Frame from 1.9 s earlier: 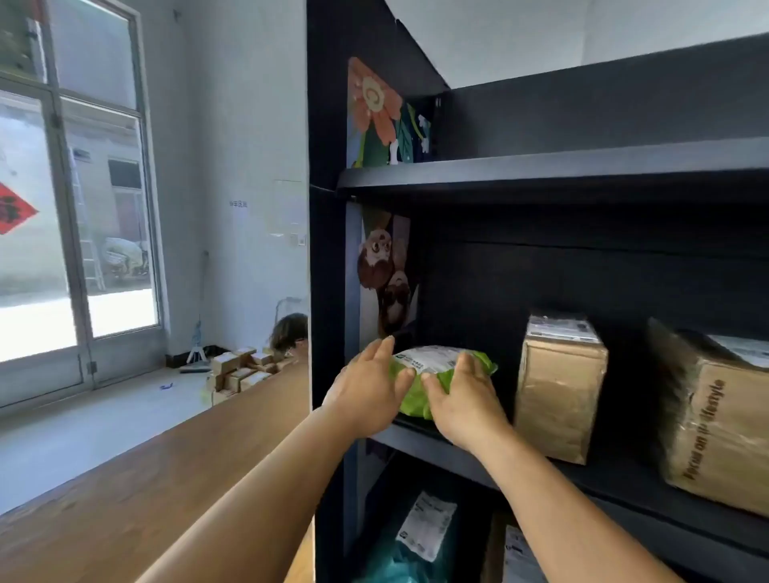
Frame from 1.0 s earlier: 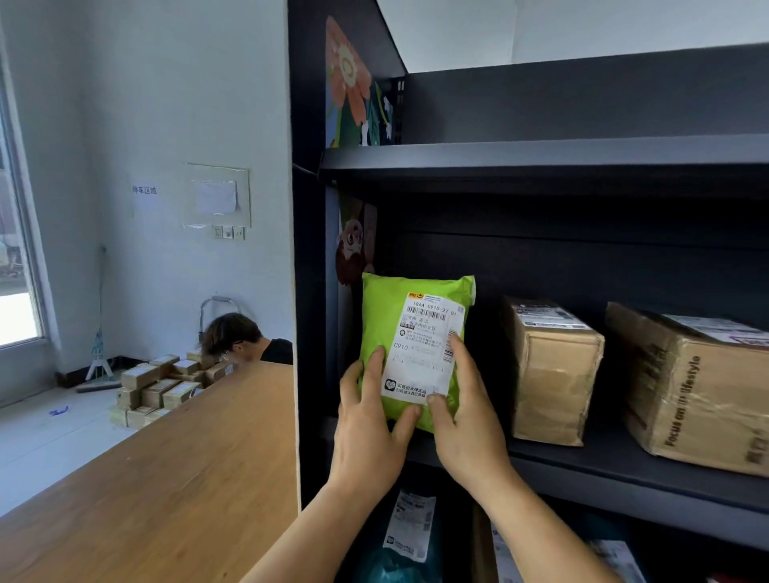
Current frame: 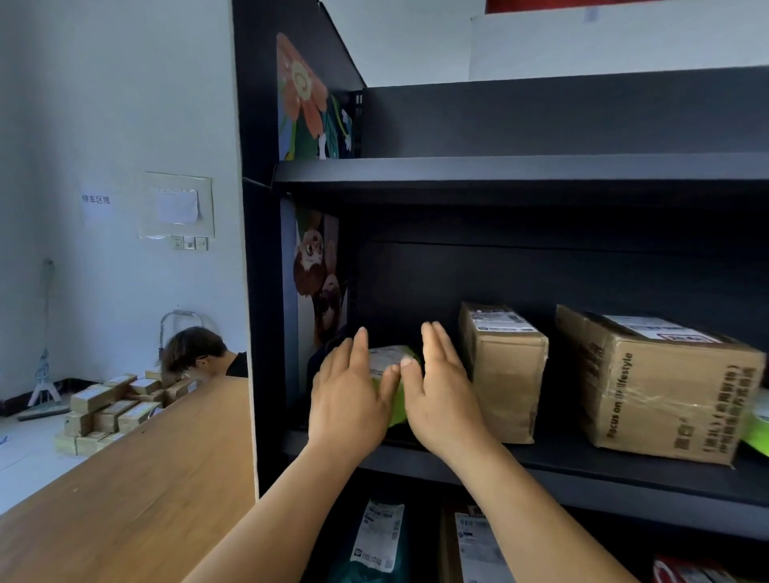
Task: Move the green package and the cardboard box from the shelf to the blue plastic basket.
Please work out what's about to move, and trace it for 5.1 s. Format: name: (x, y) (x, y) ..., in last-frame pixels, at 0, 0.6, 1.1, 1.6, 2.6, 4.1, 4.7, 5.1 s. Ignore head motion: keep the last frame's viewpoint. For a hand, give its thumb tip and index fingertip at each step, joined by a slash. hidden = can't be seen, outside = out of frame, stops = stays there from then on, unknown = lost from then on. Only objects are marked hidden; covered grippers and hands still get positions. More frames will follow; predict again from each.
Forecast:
narrow cardboard box: (505, 370) (501, 373) (508, 355) (547, 338) hidden hidden hidden hidden
left hand: (393, 358)/(359, 319) (497, 306)/(458, 294) (506, 333)/(488, 309) (558, 404)/(558, 341) unknown
right hand: (405, 350)/(426, 313) (528, 304)/(559, 299) (540, 332)/(533, 314) (584, 391)/(587, 338) unknown

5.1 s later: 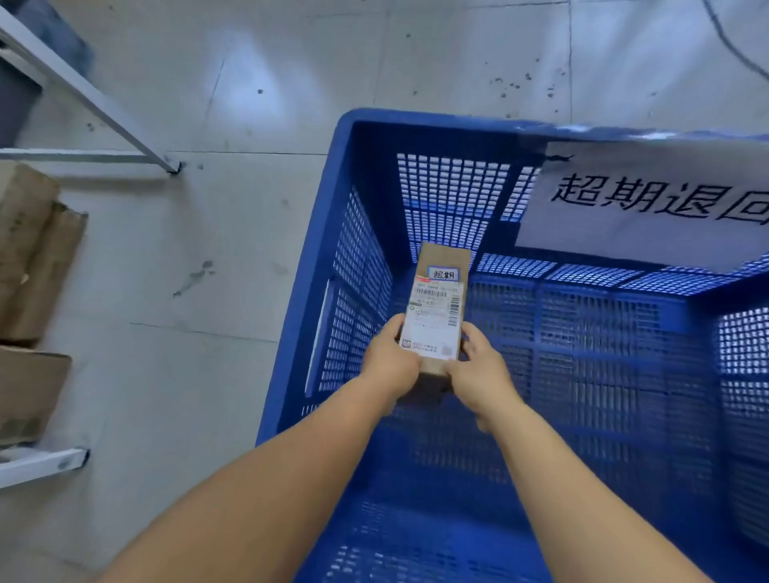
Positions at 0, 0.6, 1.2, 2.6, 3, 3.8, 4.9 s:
narrow cardboard box: (435, 315) (416, 314) (418, 323) hidden hidden hidden hidden
left hand: (414, 360)/(429, 324) (413, 344)/(416, 322) (415, 356)/(413, 329) unknown
right hand: (443, 361)/(445, 320) (425, 352)/(427, 316) (437, 357)/(449, 323) unknown

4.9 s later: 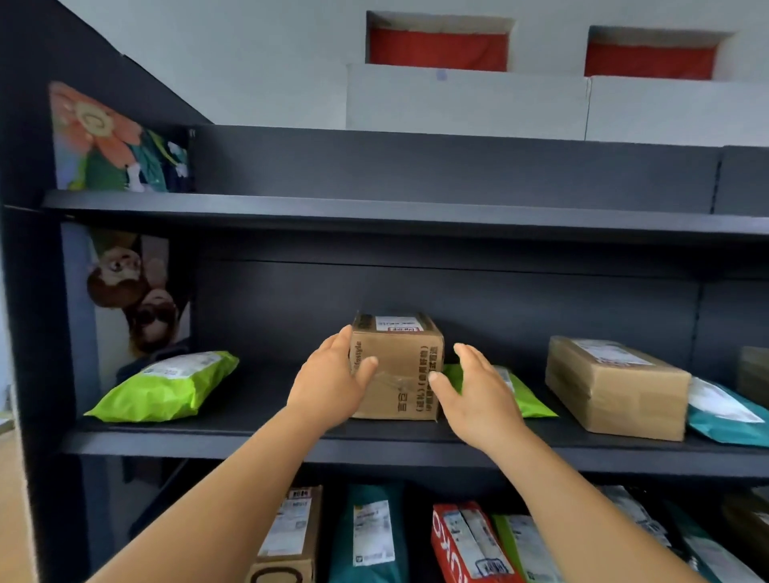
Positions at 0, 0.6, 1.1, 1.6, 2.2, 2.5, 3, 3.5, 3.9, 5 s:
printed cardboard box with blue sticker: (396, 367) (389, 373) (382, 356) (331, 345) outside hidden hidden hidden hidden hidden
left hand: (374, 352)/(352, 319) (376, 325)/(350, 326) (378, 339)/(349, 326) (332, 371)/(318, 353) outside unknown
right hand: (432, 367)/(458, 335) (423, 326)/(443, 321) (428, 339)/(445, 322) (386, 362)/(400, 333) outside/(65, 445) unknown

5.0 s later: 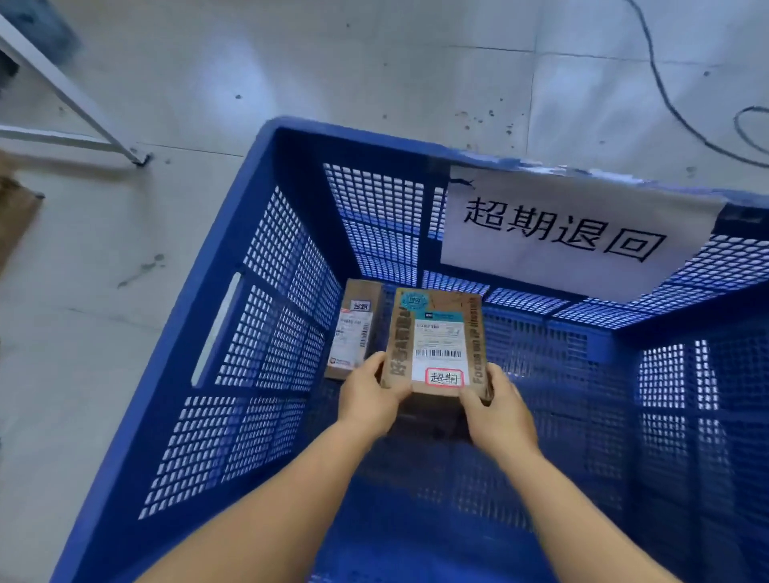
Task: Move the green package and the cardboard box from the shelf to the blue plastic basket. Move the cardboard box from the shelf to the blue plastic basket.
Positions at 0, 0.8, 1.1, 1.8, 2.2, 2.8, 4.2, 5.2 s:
printed cardboard box with blue sticker: (436, 349) (374, 332) (373, 312) (378, 316) (378, 316) (378, 316) hidden hidden
left hand: (414, 382)/(407, 360) (361, 375)/(345, 348) (359, 349)/(346, 322) (358, 341)/(340, 299) (401, 337)/(361, 240) unknown
right hand: (468, 382)/(477, 361) (386, 379)/(412, 356) (387, 354)/(419, 331) (392, 342)/(415, 299) (466, 340)/(521, 243) unknown

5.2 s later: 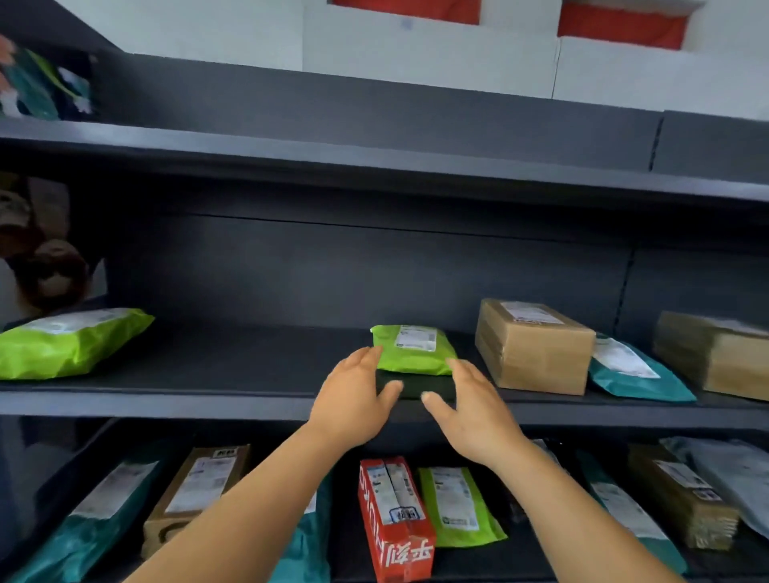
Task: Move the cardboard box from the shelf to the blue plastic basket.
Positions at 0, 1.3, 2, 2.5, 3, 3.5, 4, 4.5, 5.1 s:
lime green mailer bag: (415, 349) (411, 304) (415, 345) (415, 345) (415, 345) (415, 345) (415, 345) hidden hidden
plain cardboard box with red sticker: (533, 346) (533, 346) (533, 346) (536, 345) (537, 325) (501, 302) (312, 437) hidden hidden
left hand: (399, 378)/(379, 338) (398, 341)/(383, 308) (429, 324)/(400, 295) (540, 319)/(495, 295) (547, 327)/(508, 300) (515, 321)/(457, 276) (355, 506)/(258, 430) unknown
right hand: (423, 388)/(450, 350) (425, 342)/(448, 307) (438, 320)/(457, 290) (552, 310)/(577, 295) (557, 314)/(576, 299) (526, 302)/(543, 274) (356, 440)/(394, 335) unknown

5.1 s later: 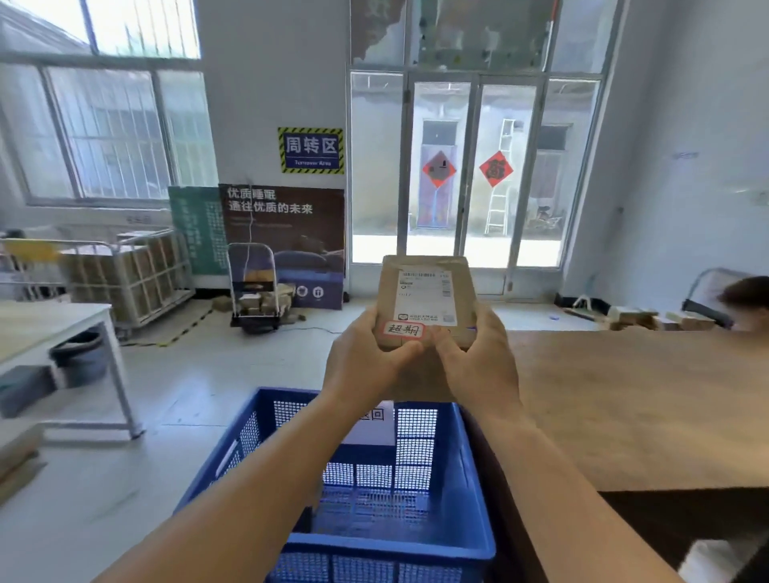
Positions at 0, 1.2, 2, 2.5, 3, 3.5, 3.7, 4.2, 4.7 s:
plain cardboard box with red sticker: (424, 322) (345, 414) (341, 502) (346, 519) (342, 512) (344, 520) (344, 520) (344, 520) hidden
left hand: (427, 336)/(402, 307) (334, 376)/(326, 377) (333, 476)/(326, 473) (330, 507)/(328, 500) (323, 504)/(325, 498) (333, 439)/(330, 425) (341, 406)/(336, 393) (370, 363)/(369, 345) (467, 362)/(475, 334)
right hand: (433, 322)/(466, 296) (336, 380)/(349, 380) (331, 478)/(344, 472) (336, 511)/(347, 497) (337, 508)/(346, 493) (349, 443)/(358, 424) (359, 411)/(369, 392) (386, 364)/(405, 346) (488, 369)/(523, 344)

